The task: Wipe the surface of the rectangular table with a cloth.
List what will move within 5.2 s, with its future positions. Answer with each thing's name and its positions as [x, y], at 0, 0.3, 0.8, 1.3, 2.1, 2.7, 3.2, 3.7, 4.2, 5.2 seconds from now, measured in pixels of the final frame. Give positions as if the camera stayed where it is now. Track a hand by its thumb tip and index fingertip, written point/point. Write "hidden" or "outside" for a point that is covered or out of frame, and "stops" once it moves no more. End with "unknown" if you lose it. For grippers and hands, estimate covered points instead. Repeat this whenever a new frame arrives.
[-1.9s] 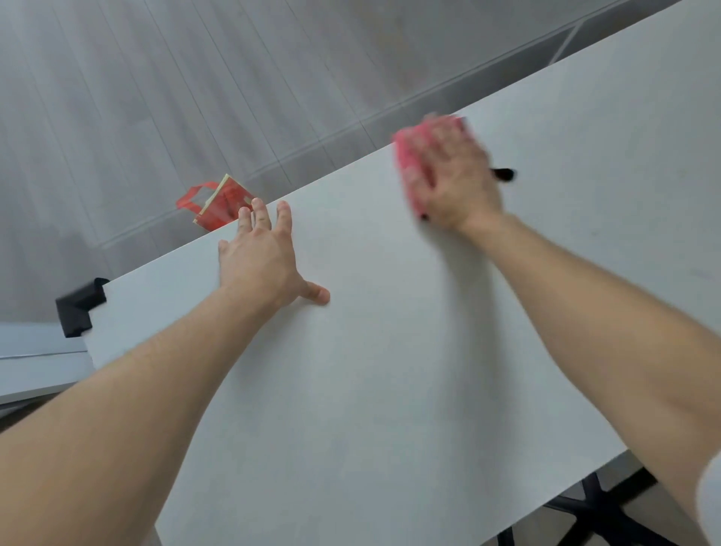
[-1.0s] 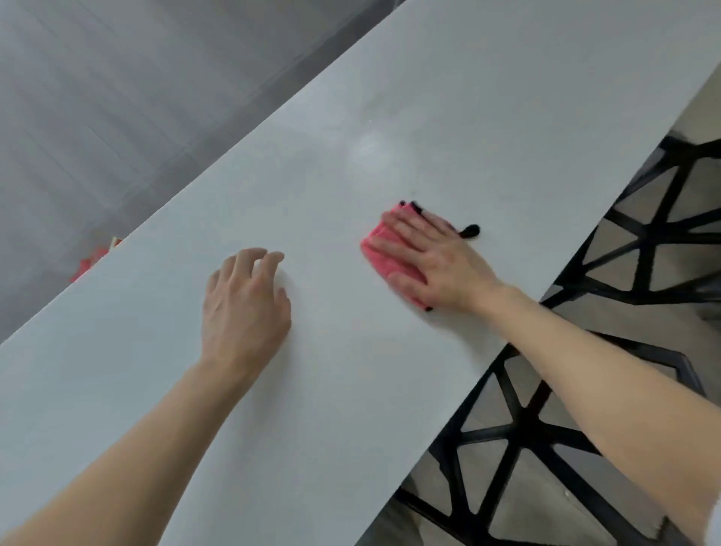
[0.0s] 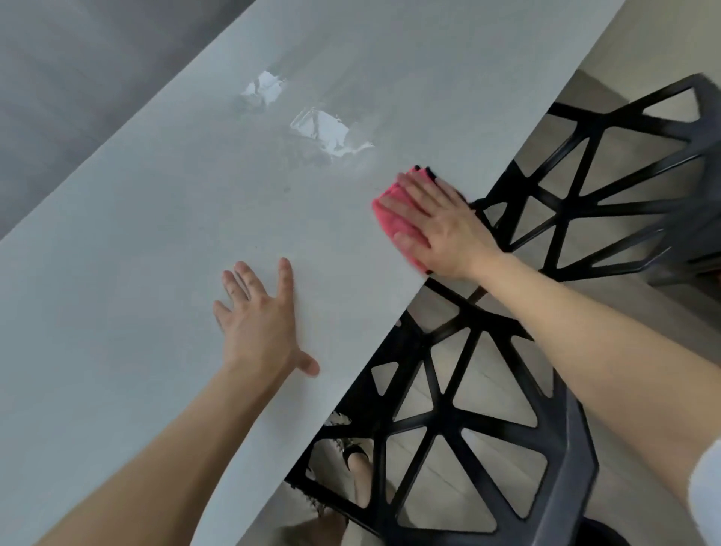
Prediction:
pink cloth with black trim: [417, 216] [358, 265] [370, 255] [385, 248] [375, 117] [363, 199] [326, 192] [300, 163] [260, 130] [186, 126]
left hand: [326, 367]/[278, 250] [321, 367]/[276, 249] [385, 321]/[320, 252] [389, 323]/[319, 251] [383, 330]/[294, 262] [382, 326]/[292, 258] [382, 321]/[293, 256] [318, 248]/[218, 201] [303, 246]/[199, 158] [303, 242]/[201, 152]
right hand: [395, 231]/[382, 188] [342, 291]/[319, 254] [356, 284]/[327, 249] [376, 283]/[345, 249] [355, 136]/[335, 100] [345, 223]/[319, 180] [317, 219]/[280, 185] [295, 191]/[259, 164] [256, 159]/[218, 132] [185, 155]/[146, 136]

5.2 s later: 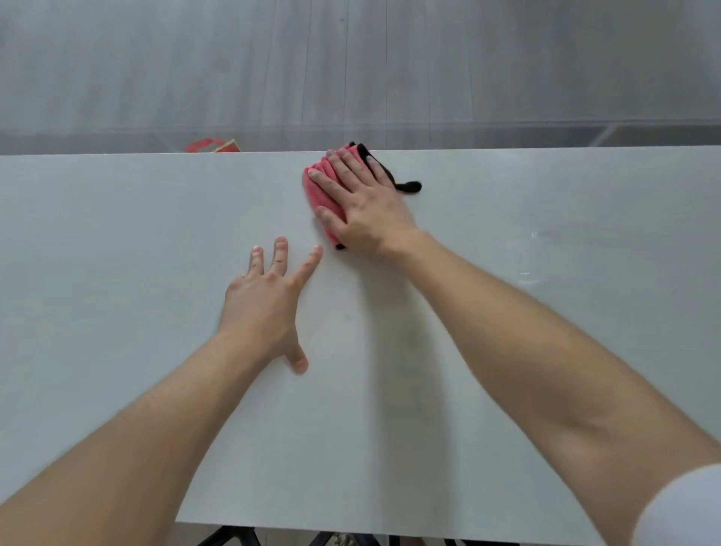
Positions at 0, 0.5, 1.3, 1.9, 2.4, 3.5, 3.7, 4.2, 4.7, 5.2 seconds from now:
pink cloth with black trim: [347, 191] [324, 194] [534, 197] [460, 279] [492, 352] [477, 486] [643, 446] [654, 457] [677, 477] outside
left hand: [314, 370]/[323, 231] [313, 372]/[324, 234] [313, 370]/[321, 232] [312, 372]/[312, 251] [348, 412]/[351, 391] [398, 426]/[391, 397] [395, 425]/[391, 397] [387, 425]/[391, 399] [392, 427]/[395, 402] [560, 513]/[484, 422]
right hand: [320, 213]/[315, 172] [297, 216]/[292, 174] [500, 192]/[522, 155] [425, 281]/[444, 239] [456, 350]/[477, 303] [443, 504]/[447, 447] [611, 420]/[658, 386] [627, 431]/[673, 403] [646, 452]/[693, 415] outside

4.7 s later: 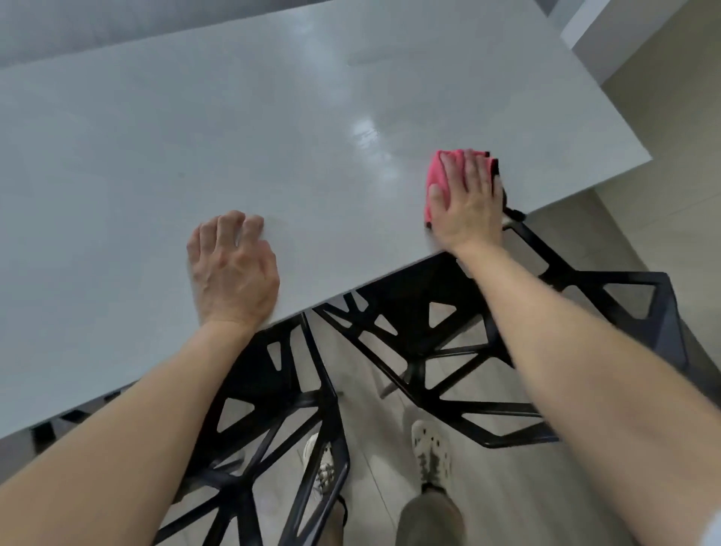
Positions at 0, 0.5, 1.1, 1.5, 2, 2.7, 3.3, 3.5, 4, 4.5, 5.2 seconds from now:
pink cloth with black trim: [463, 189] [514, 153] [546, 125] [519, 135] [487, 125] [438, 113] [388, 140] [403, 96] [392, 84] [401, 40] [317, 51]
left hand: [257, 245]/[253, 226] [394, 234]/[322, 200] [422, 240]/[334, 206] [424, 240]/[336, 204] [429, 237]/[340, 198] [358, 186]/[309, 97] [360, 184]/[313, 98] [360, 184]/[314, 96] [359, 181]/[313, 93] [361, 179]/[312, 92] [348, 124]/[298, 62]
right hand: [437, 178]/[455, 144] [495, 149]/[494, 119] [520, 118]/[530, 90] [501, 142]/[492, 109] [471, 134]/[460, 101] [410, 114]/[411, 82] [376, 163]/[357, 129] [392, 113]/[374, 83] [383, 105]/[361, 76] [382, 52]/[370, 23] [301, 64]/[280, 39]

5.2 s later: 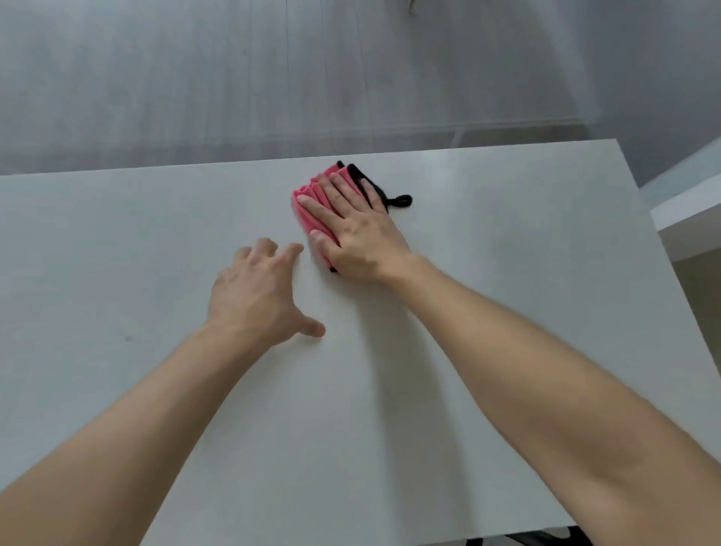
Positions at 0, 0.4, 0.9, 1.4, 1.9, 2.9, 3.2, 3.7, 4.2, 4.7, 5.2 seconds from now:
pink cloth with black trim: [338, 212] [444, 180] [472, 175] [516, 178] [526, 220] [500, 446] outside outside outside outside [558, 477]
left hand: [332, 326]/[302, 235] [370, 325]/[347, 215] [371, 324]/[348, 214] [373, 323]/[349, 213] [371, 326]/[347, 218] [432, 429]/[443, 418] [461, 480]/[472, 477] outside outside outside [491, 469]/[466, 377]
right hand: [311, 229]/[302, 191] [416, 180]/[430, 148] [438, 173]/[455, 144] [481, 178]/[501, 150] [501, 233]/[498, 199] [609, 498]/[591, 484] outside outside outside outside [692, 499]/[697, 437]

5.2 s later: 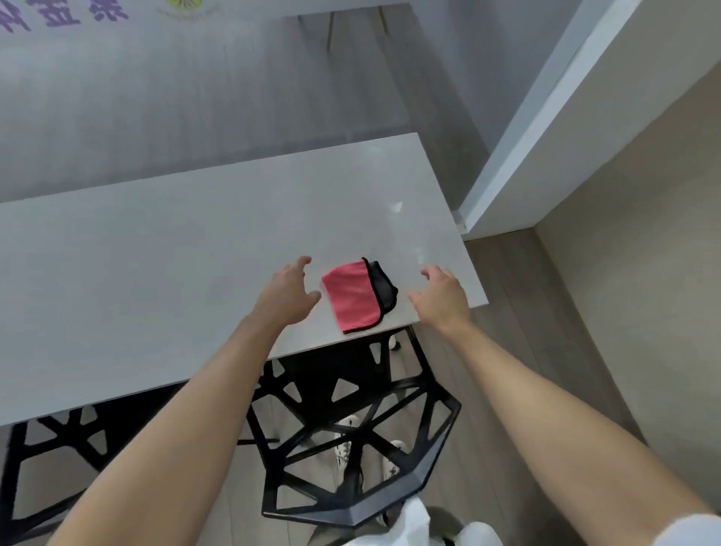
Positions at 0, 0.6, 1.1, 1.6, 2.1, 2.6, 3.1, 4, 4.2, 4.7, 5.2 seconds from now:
pink cloth with black trim: [358, 296] [360, 309] [347, 308] [347, 307] [347, 300] [364, 296] [369, 258] [351, 285] [401, 211] [415, 216] [444, 233]
left hand: [320, 292]/[309, 256] [319, 308]/[308, 277] [313, 304]/[308, 277] [311, 301]/[308, 276] [312, 303]/[306, 278] [312, 304]/[308, 277] [312, 303]/[306, 277] [311, 303]/[306, 276] [311, 302]/[306, 275] [311, 302]/[305, 277] [359, 282]/[347, 269]
right hand: [414, 291]/[424, 269] [336, 311]/[337, 278] [322, 310]/[323, 278] [329, 310]/[321, 281] [328, 305]/[317, 278] [352, 310]/[337, 279] [359, 273]/[343, 246] [345, 310]/[320, 285] [383, 214]/[377, 186] [398, 224]/[383, 197] [425, 250]/[409, 222]

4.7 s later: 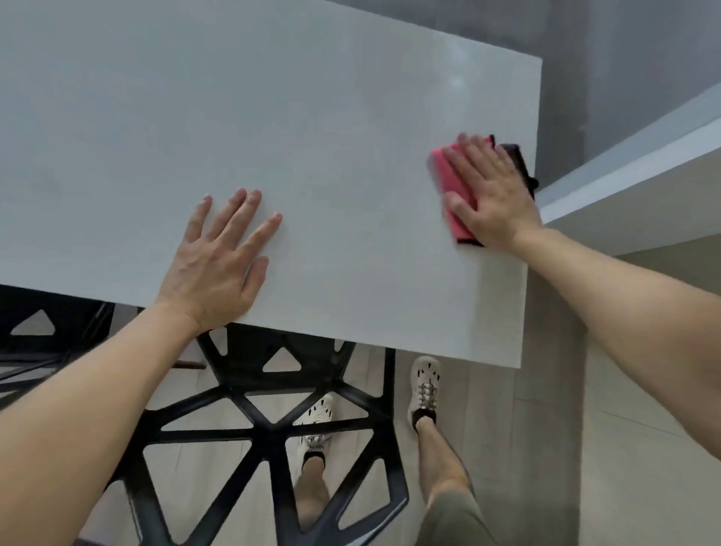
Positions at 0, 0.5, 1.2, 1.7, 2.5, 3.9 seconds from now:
pink cloth with black trim: [482, 189] [501, 237] [483, 254] [462, 200] [441, 82] [462, 95]
left hand: [264, 251]/[272, 210] [348, 253]/[340, 225] [397, 188]/[384, 159] [398, 193]/[384, 151] stops
right hand: [446, 190]/[445, 137] [466, 246]/[465, 195] [463, 280]/[437, 239] [443, 228]/[417, 184] [417, 72]/[436, 33] [431, 103]/[423, 57]

